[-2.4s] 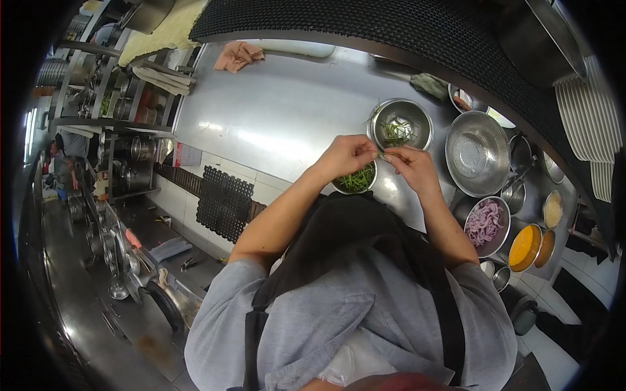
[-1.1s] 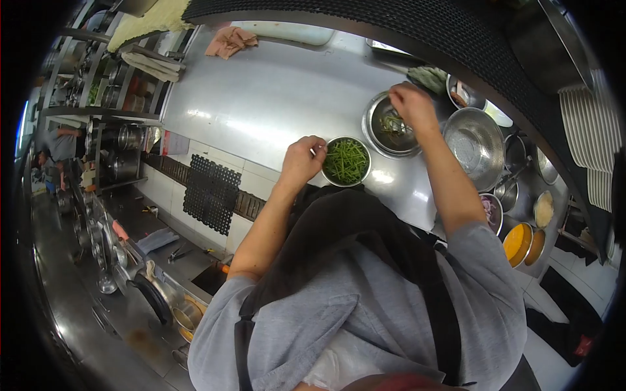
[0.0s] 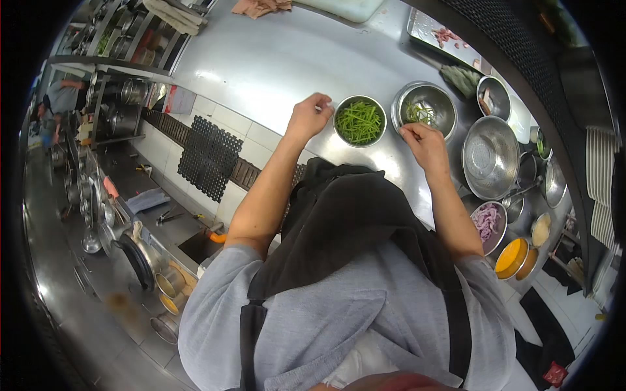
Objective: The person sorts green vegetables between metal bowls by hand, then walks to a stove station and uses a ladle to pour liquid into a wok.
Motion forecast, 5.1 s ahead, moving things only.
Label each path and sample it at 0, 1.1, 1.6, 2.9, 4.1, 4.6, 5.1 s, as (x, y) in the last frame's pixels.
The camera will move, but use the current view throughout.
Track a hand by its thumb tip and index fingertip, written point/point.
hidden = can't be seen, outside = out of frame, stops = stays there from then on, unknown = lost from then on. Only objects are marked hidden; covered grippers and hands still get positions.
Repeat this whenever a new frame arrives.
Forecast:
left hand: (331, 106)/(327, 100) (350, 140)/(353, 134) (353, 116)/(350, 113) (333, 113)/(332, 109) (356, 127)/(357, 124) (321, 114)/(323, 106) (351, 118)/(348, 117)
right hand: (403, 132)/(405, 125) (374, 146)/(374, 139) (374, 145)/(373, 138) (379, 147)/(376, 137) (373, 131)/(371, 126) (434, 124)/(434, 116) (390, 139)/(388, 132)

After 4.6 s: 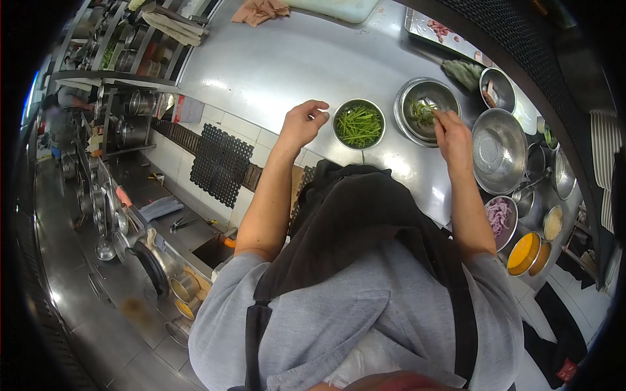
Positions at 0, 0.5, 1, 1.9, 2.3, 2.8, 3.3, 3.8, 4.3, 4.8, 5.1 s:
left hand: (324, 117)/(326, 108) (354, 119)/(351, 118) (357, 120)/(352, 116) (347, 116)/(347, 114) (368, 127)/(359, 123) (360, 120)/(357, 119) (367, 122)/(369, 117) (357, 118)/(354, 118) (360, 117)/(363, 118) (354, 114)/(356, 114) (354, 113)/(357, 113)
right hand: (437, 119)/(436, 112) (393, 137)/(391, 130) (386, 144)/(384, 136) (414, 117)/(415, 118) (431, 123)/(431, 111) (415, 127)/(413, 118) (399, 296)/(439, 300) (401, 136)/(407, 128) (369, 126)/(369, 122) (372, 120)/(370, 120) (373, 120)/(369, 121)

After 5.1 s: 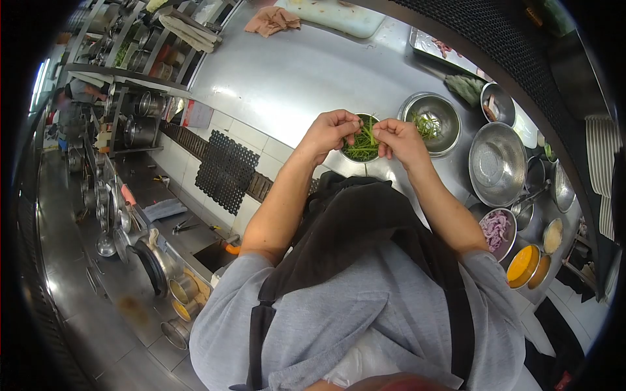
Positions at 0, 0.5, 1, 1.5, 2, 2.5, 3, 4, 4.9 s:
single green stem: (369, 131) (369, 136) (358, 135) (352, 126) (356, 122) (372, 126) hidden hidden hidden
left hand: (358, 125)/(360, 125) (365, 132)/(364, 132) (356, 127)/(355, 129) (349, 121)/(347, 122) (348, 117)/(350, 123) (361, 121)/(364, 124) (357, 118)/(357, 116) (346, 134)/(348, 113) (341, 131)/(340, 133)
right hand: (375, 131)/(372, 133) (373, 136)/(370, 138) (374, 140)/(372, 125) (371, 138)/(368, 135) (363, 141)/(364, 126) (367, 133)/(369, 127) (380, 137)/(380, 138) (403, 121)/(401, 123) (425, 133)/(428, 126)

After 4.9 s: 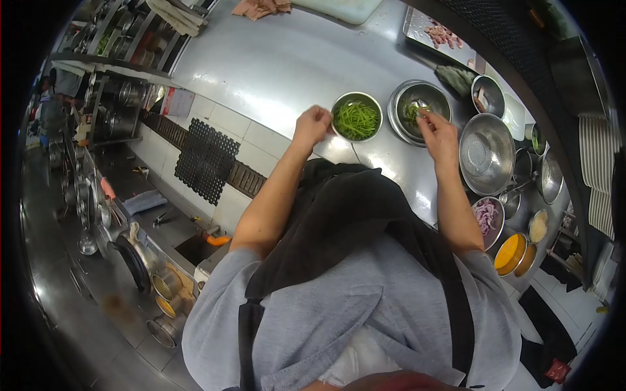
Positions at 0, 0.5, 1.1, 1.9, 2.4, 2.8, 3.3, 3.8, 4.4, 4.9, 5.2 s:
left hand: (331, 115)/(329, 118) (349, 156)/(354, 150) (341, 120)/(343, 113) (346, 126)/(340, 126) (333, 120)/(329, 115) (348, 119)/(349, 109) (347, 113)/(350, 105) (350, 112)/(350, 107) (346, 107)/(346, 106) (354, 134)/(356, 127) (352, 112)/(353, 105)
right hand: (420, 119)/(422, 113) (396, 143)/(396, 137) (393, 122)/(392, 117) (358, 121)/(361, 111) (360, 126)/(356, 110) (364, 126)/(359, 103) (373, 120)/(371, 110) (373, 123)/(372, 114) (372, 123)/(370, 118) (384, 122)/(383, 116) (380, 128)/(378, 123)

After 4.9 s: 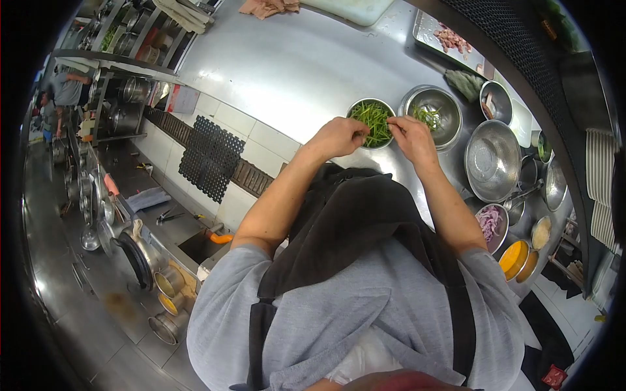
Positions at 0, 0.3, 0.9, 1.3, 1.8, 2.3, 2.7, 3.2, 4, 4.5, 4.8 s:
left hand: (362, 139)/(365, 131) (361, 116)/(362, 110) (361, 112)/(357, 111) (372, 119)/(369, 120) (362, 115)/(363, 109) (375, 118)/(373, 119) (381, 119)/(379, 121) (377, 119)/(373, 123) (372, 121)/(369, 126) (359, 121)/(363, 111) (334, 128)/(336, 125)
right hand: (393, 127)/(392, 121) (389, 134)/(387, 128) (393, 137)/(391, 131) (380, 128)/(379, 128) (390, 125)/(388, 126) (386, 128)/(383, 131) (385, 129)/(379, 135) (386, 128)/(381, 131) (394, 126)/(389, 129) (443, 126)/(448, 115) (442, 125)/(443, 116)

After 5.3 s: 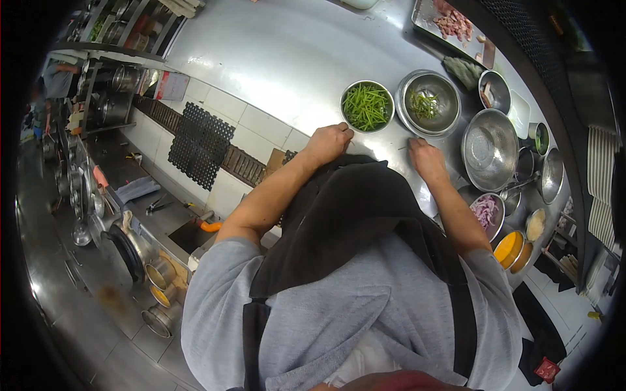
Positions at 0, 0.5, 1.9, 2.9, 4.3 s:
left hand: (346, 140)/(350, 136) (311, 111)/(311, 110) (348, 105)/(350, 99) (344, 114)/(339, 112) (357, 98)/(357, 97)
right hand: (411, 150)/(412, 146) (407, 148)/(408, 145) (392, 106)/(391, 103) (375, 104)/(372, 101) (387, 112)/(384, 102)

